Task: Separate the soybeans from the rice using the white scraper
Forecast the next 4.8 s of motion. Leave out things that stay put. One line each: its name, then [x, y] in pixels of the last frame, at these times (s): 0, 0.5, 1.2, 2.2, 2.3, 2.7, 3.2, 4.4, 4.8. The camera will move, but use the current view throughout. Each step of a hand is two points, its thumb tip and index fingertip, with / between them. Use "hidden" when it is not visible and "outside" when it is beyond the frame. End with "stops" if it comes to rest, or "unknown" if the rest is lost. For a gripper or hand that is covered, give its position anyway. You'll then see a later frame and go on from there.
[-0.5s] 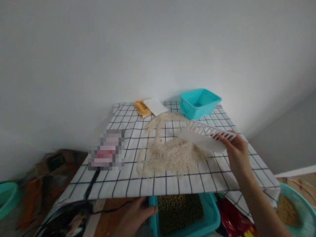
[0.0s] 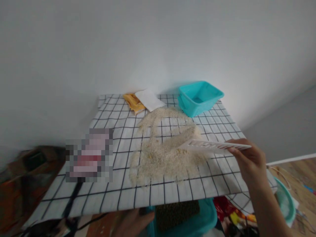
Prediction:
white slotted plastic scraper: [212, 147] [218, 153] [231, 160] [242, 167] [242, 167] [243, 172] [239, 177] [230, 178] [232, 185]
teal plastic tub of soybeans: [182, 216] [185, 217] [189, 218] [193, 216] [194, 216] [197, 216] [197, 218] [194, 222] [194, 222]
right hand: [227, 147]/[228, 145] [235, 153]/[236, 151] [244, 159]/[245, 160] [257, 167]/[255, 168] [258, 167]/[256, 168] [261, 173]/[257, 175] [254, 178]/[254, 176] [250, 181]/[251, 178] [251, 187]/[251, 184]

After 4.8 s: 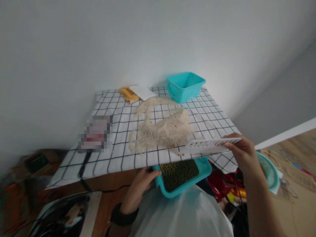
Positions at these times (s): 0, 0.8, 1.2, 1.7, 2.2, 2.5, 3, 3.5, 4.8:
white slotted plastic scraper: [210, 145] [211, 137] [215, 140] [216, 140] [215, 142] [214, 143] [212, 147] [205, 137] [197, 138]
right hand: [222, 142]/[223, 142] [225, 135]/[226, 133] [229, 138]/[230, 137] [230, 139]/[231, 138] [229, 141]/[228, 139] [228, 141]/[228, 141] [227, 144]/[227, 143] [220, 136]/[219, 134] [210, 134]/[210, 135]

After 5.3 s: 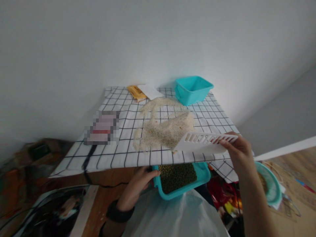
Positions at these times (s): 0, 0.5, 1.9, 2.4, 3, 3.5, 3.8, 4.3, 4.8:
white slotted plastic scraper: [205, 143] [206, 143] [205, 144] [203, 143] [204, 147] [203, 143] [209, 125] [204, 124] [206, 131]
right hand: [218, 140]/[219, 141] [219, 141]/[221, 141] [217, 142]/[218, 140] [215, 141]/[217, 140] [216, 144]/[218, 144] [218, 139]/[219, 138] [222, 126]/[223, 127] [216, 124]/[217, 126] [221, 131]/[221, 131]

